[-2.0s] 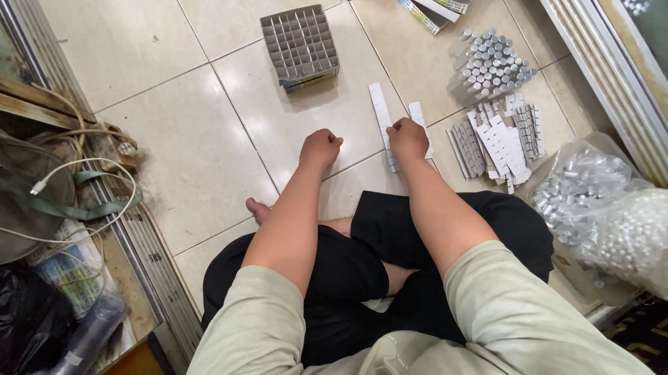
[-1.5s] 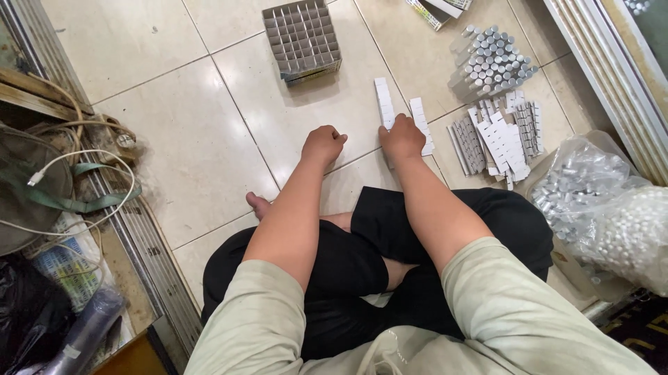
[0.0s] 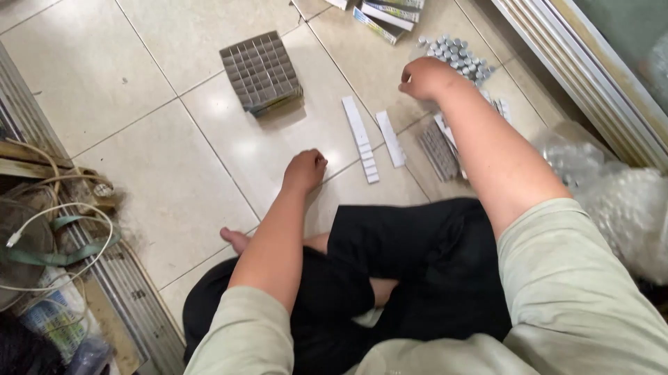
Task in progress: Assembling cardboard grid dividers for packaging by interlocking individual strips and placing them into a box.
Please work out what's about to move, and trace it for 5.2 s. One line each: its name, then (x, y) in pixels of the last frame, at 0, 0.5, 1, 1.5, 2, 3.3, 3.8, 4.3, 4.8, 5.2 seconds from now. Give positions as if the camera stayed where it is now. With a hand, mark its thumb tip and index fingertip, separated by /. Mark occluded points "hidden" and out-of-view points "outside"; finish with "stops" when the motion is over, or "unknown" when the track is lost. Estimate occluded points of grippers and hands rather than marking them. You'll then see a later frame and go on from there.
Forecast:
collapsible white cardboard grid divider: (360, 140) (360, 140) (360, 140) (360, 140) (360, 140) (348, 102) (338, 107) (325, 118) (327, 126) (329, 130)
shallow square cardboard box: hidden hidden hidden (316, 112) (305, 153) (309, 158) (310, 153) stops
left hand: (323, 161)/(322, 165) (343, 182)/(340, 186) (331, 167)/(330, 169) (299, 141)/(295, 134) (300, 173)/(281, 167) (297, 175)/(281, 172) (317, 143)/(315, 147) (315, 149)/(319, 151) (312, 149)/(315, 152) (313, 147)/(312, 151)

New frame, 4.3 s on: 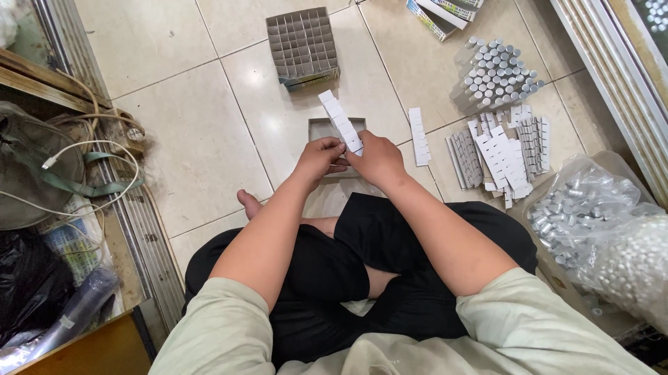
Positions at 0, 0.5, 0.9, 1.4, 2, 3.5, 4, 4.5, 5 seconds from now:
collapsible white cardboard grid divider: (349, 133) (349, 143) (352, 144) (354, 145) (353, 145) (351, 155) (350, 157) (349, 162) (347, 169)
shallow square cardboard box: (337, 146) (337, 146) (337, 146) (337, 146) (337, 146) (350, 155) (354, 157) (346, 159) (342, 160)
left hand: (344, 144)/(347, 147) (341, 143)/(344, 146) (343, 142)/(340, 145) (346, 147)/(345, 144) (347, 149)/(347, 143) (325, 170)/(315, 145) (327, 174)/(319, 146) (340, 169)/(345, 155) (340, 166)/(344, 160)
right hand: (346, 153)/(361, 140) (340, 149)/(354, 139) (357, 143)/(359, 142) (359, 143)/(360, 141) (358, 146)/(359, 143) (367, 161)/(369, 155) (362, 163)/(364, 155) (354, 165)/(353, 160) (355, 167)/(357, 160)

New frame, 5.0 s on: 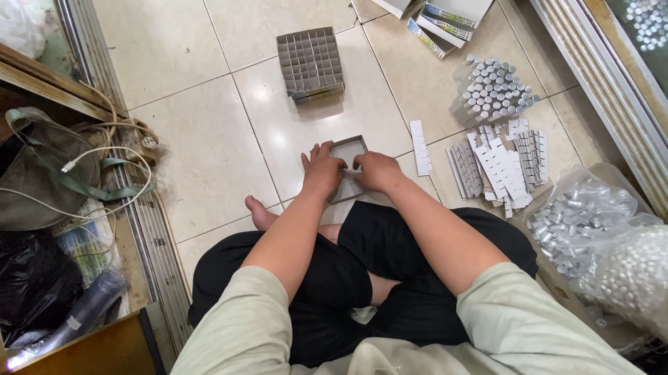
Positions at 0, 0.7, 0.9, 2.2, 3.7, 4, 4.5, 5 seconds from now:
left hand: (342, 175)/(346, 169) (343, 174)/(345, 169) (343, 175)/(345, 169) (334, 189)/(342, 152) (336, 195)/(344, 152) (342, 185)/(340, 145) (327, 169)/(318, 148) (328, 165)/(320, 152)
right hand: (357, 175)/(359, 169) (385, 190)/(392, 187) (385, 190)/(392, 187) (376, 182)/(380, 179) (367, 185)/(371, 175) (371, 182)/(372, 174) stops

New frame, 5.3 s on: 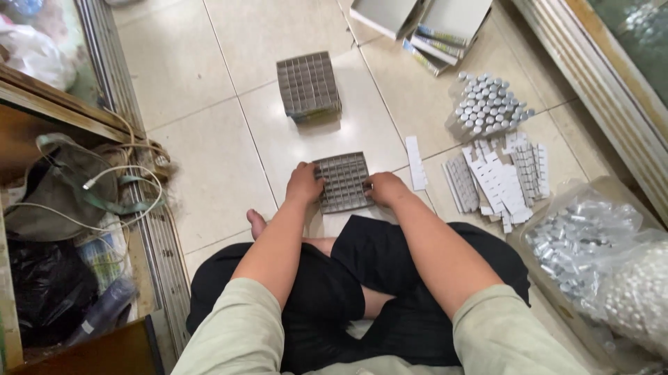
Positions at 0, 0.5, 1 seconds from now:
right hand: (366, 191)/(366, 186) (388, 176)/(388, 167) (499, 153)/(496, 146)

